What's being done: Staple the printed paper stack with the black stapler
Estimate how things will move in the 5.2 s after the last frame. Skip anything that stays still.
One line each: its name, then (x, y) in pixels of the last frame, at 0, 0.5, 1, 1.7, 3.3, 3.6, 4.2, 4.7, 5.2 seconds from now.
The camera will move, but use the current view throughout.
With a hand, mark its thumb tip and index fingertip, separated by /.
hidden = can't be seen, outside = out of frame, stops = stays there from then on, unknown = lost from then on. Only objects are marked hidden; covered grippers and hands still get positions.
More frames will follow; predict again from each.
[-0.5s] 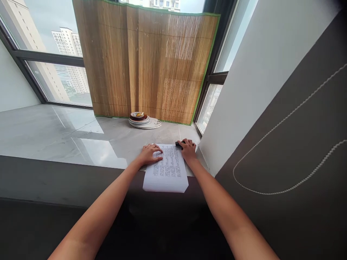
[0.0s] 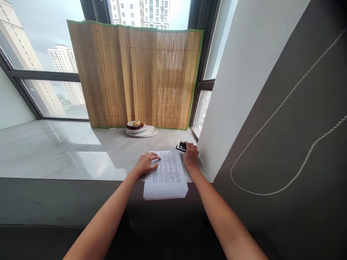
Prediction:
black stapler: (182, 147) (167, 154) (168, 156) (167, 155) hidden (162, 156) (166, 155) (169, 152) (170, 154)
left hand: (157, 164)/(161, 160) (158, 164)/(160, 157) (158, 165)/(159, 155) (158, 164)/(159, 157) (153, 153)/(151, 147) (151, 150)/(154, 150) (159, 153)/(156, 151) (160, 152)/(160, 150) (160, 153)/(160, 150)
right hand: (189, 151)/(185, 143) (169, 156)/(166, 149) (177, 148)/(174, 149) (169, 153)/(167, 150) unknown

